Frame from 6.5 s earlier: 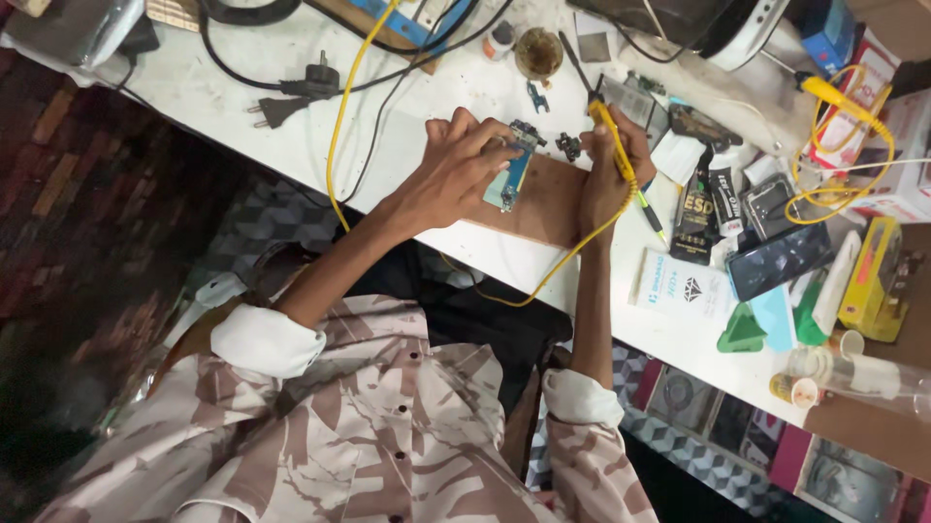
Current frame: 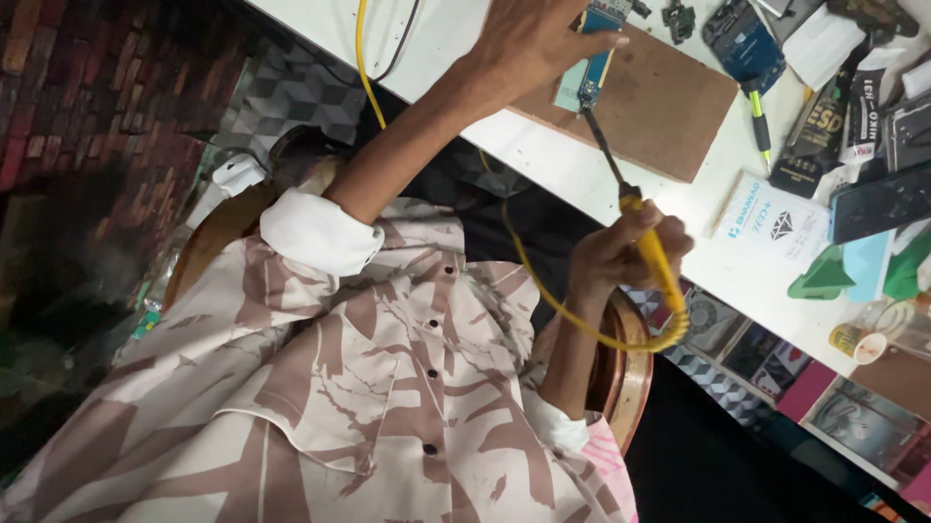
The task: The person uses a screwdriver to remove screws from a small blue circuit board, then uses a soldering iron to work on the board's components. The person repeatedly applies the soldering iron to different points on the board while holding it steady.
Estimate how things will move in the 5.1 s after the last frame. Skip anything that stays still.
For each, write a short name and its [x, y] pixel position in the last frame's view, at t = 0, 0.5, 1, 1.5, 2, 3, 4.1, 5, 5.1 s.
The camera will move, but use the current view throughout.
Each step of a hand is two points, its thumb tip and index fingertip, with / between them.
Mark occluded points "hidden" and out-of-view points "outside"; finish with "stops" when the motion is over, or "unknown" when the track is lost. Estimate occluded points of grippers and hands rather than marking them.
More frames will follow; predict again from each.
yellow soldering iron: [634, 212] [583, 231] [580, 248] [648, 235] [747, 183] [741, 169] [737, 167] [744, 217] [737, 191]
small blue circuit board: [594, 58] [592, 61] [591, 64] [591, 68] [589, 74] [588, 89] [593, 81] [601, 94] [592, 92]
right hand: [663, 205]/[646, 225] [565, 223]/[592, 235] [564, 245]/[586, 258] [650, 269]/[653, 240] [759, 213]/[750, 186] [742, 201]/[741, 183] [742, 193]/[733, 180] [756, 249]/[743, 222] [753, 221]/[748, 194]

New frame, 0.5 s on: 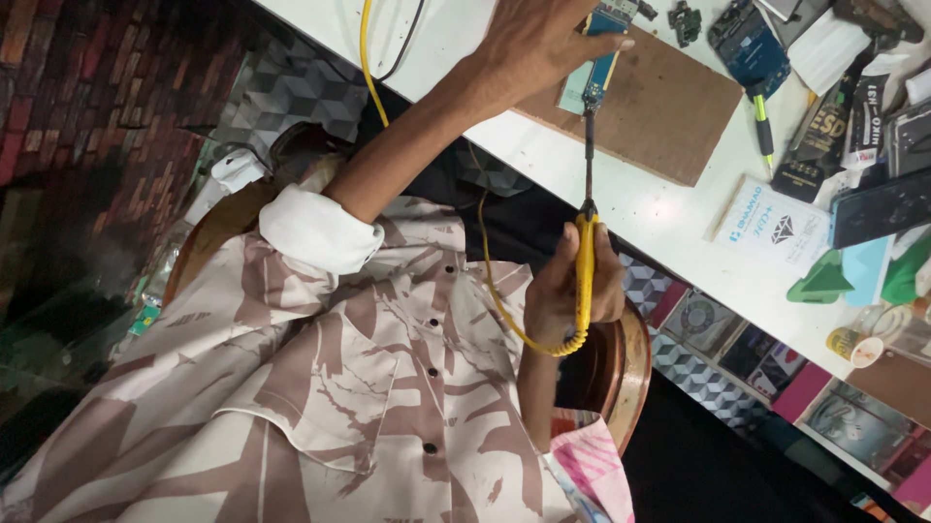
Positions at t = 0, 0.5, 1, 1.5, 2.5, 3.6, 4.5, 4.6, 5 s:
yellow soldering iron: [586, 232] [583, 250] [651, 238] [751, 186] [745, 172] [741, 170] [747, 221] [741, 195] [800, 41]
small blue circuit board: [596, 61] [596, 65] [596, 68] [594, 75] [593, 90] [598, 82] [606, 95] stops
right hand: [568, 224]/[595, 236] [566, 246]/[588, 260] [653, 271]/[655, 242] [762, 217]/[753, 189] [745, 204]/[745, 186] [746, 196]/[737, 183] [758, 253]/[746, 226] [757, 225]/[751, 197] [804, 51]/[816, 41]

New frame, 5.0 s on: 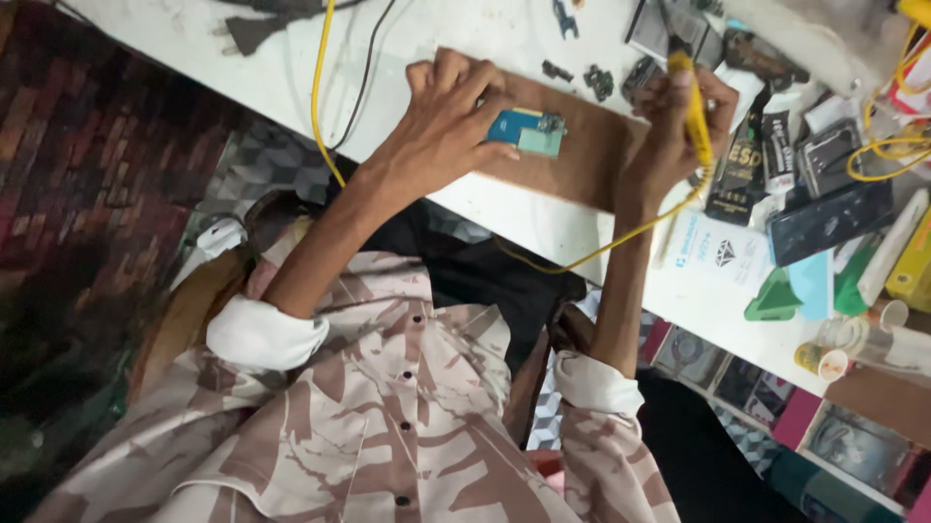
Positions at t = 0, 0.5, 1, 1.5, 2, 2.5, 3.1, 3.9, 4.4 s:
yellow soldering iron: [682, 70] [618, 43] [627, 38] [626, 241] [647, 220] [657, 208] [645, 209] [655, 209] [648, 207]
small blue circuit board: [521, 131] [517, 129] [520, 127] [517, 109] [512, 109] [518, 123] stops
left hand: [511, 165]/[501, 109] [510, 165]/[506, 109] [509, 156]/[505, 107] [502, 140]/[497, 90] [504, 147]/[499, 88] [506, 153]/[509, 100] [507, 155]/[510, 109] stops
right hand: [684, 79]/[698, 67] [612, 58]/[627, 36] [632, 63]/[639, 40] [649, 272]/[626, 247] [663, 260]/[651, 226] [701, 218]/[661, 204] [680, 214]/[649, 213] [692, 215]/[662, 206] [685, 213]/[657, 209]

